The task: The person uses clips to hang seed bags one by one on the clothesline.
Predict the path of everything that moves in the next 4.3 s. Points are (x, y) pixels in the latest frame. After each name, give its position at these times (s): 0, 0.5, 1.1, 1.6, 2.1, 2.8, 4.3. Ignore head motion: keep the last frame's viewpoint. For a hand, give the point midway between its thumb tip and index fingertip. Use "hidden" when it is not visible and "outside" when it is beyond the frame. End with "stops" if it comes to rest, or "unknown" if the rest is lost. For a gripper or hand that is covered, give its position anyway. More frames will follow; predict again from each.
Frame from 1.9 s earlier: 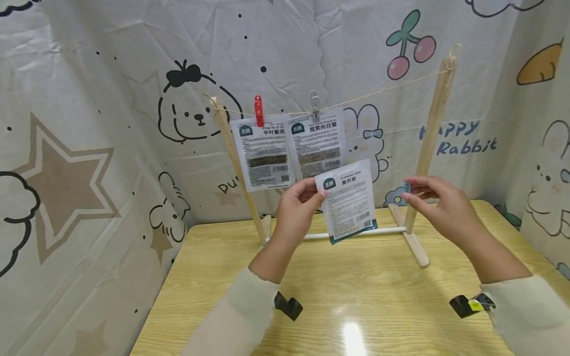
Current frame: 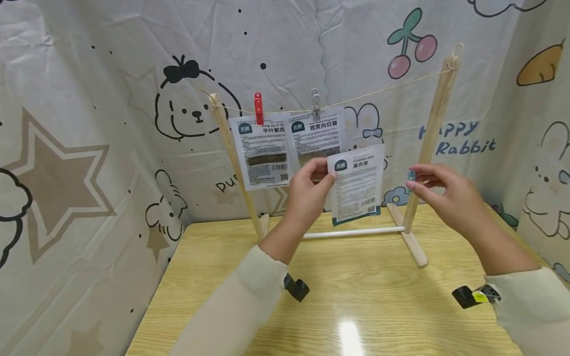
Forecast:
white seed bag with green bottom edge: (355, 185) (358, 182) (359, 176) (360, 171) (362, 166) (361, 161) (365, 149)
light blue clip: (411, 179) (412, 176) (412, 171) (411, 167) (410, 161) (406, 148) (406, 115)
left hand: (334, 169) (336, 166) (337, 161) (337, 156) (338, 150) (337, 143) (340, 130)
right hand: (406, 178) (406, 174) (406, 170) (406, 166) (405, 159) (402, 144) (401, 113)

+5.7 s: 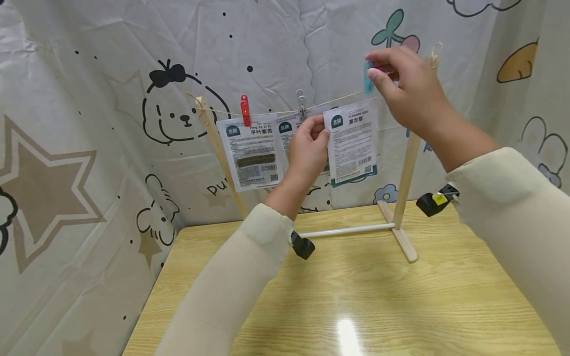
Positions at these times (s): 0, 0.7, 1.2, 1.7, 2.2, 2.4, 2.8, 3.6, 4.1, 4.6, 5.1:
light blue clip: (369, 77) (363, 73) (358, 78) (354, 86) (354, 88) (354, 88) (354, 89) (353, 92) (353, 93) (352, 96) (351, 100)
right hand: (367, 69) (362, 62) (356, 65) (351, 73) (351, 76) (351, 75) (351, 75) (349, 79) (348, 81) (346, 82) (345, 89)

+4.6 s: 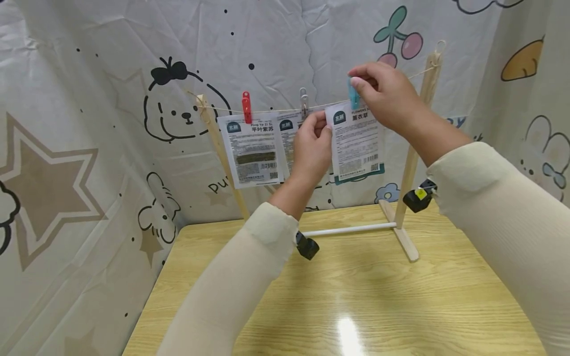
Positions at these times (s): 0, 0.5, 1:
right hand: (348, 80) (347, 86) (347, 93)

